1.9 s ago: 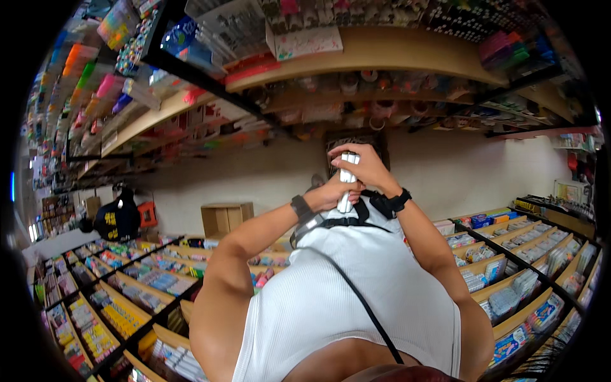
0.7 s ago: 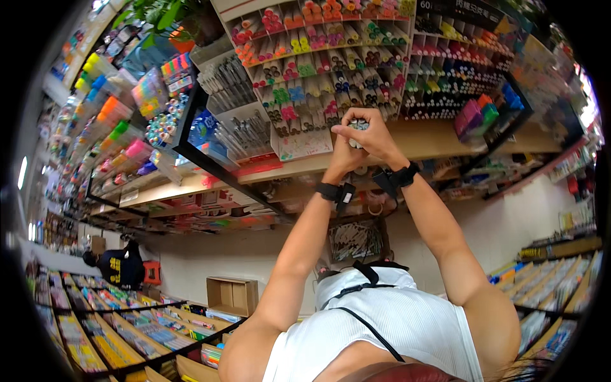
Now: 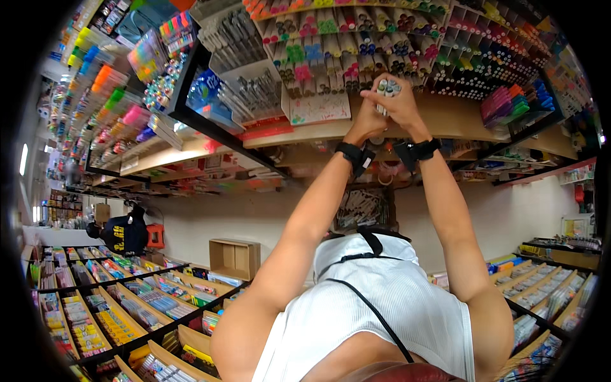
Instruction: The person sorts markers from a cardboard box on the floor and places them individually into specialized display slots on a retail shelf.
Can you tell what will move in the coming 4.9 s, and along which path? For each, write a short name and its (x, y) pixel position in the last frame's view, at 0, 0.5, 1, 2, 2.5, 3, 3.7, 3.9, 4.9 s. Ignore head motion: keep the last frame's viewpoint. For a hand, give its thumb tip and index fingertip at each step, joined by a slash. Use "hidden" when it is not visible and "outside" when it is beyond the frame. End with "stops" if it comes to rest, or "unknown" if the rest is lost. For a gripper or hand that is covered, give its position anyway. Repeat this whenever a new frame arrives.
left hand: (393, 117)/(390, 89) (399, 114)/(399, 100) (395, 111)/(394, 98) (393, 110)/(394, 95) (394, 110)/(394, 96) stops
right hand: (363, 93)/(373, 92) (376, 83)/(383, 82) (373, 84)/(379, 82) (371, 86)/(376, 86) stops

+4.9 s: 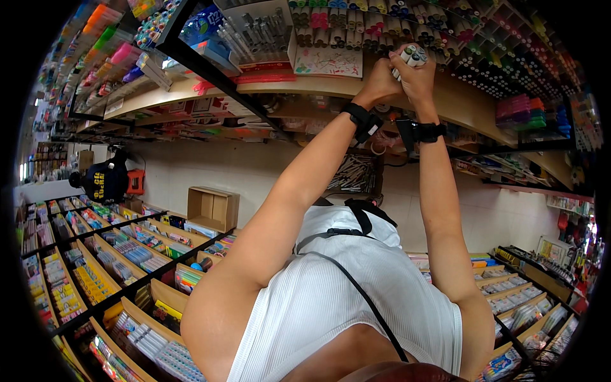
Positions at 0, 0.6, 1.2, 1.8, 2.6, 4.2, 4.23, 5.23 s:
bundle of white markers: (408, 61) (408, 61) (409, 62) (409, 65) (408, 63) (358, 148) (358, 148) (361, 159)
left hand: (412, 81)/(409, 71) (412, 84)/(410, 69) (412, 83)/(410, 73) (416, 84)/(414, 65) (415, 84)/(414, 68) (369, 161)/(369, 158) (369, 160)/(369, 158) (373, 175)/(373, 165)
right hand: (390, 52)/(396, 55) (390, 53)/(394, 55) (391, 53)/(396, 56) (386, 59)/(388, 56) (391, 60)/(385, 56) (349, 149)/(359, 123) (351, 150)/(362, 121) (361, 153)/(354, 150)

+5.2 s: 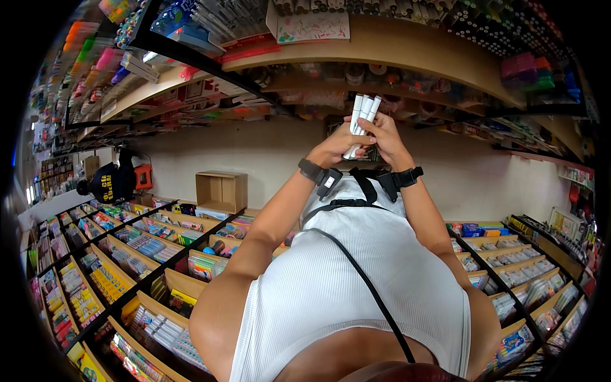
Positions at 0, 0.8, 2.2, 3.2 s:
left hand: (374, 140)/(374, 130) (371, 139)/(374, 130) (367, 141)/(371, 131) (363, 148)/(368, 133)
right hand: (359, 119)/(352, 116) (356, 118)/(356, 128) (354, 126)/(349, 122) (350, 137)/(352, 128)

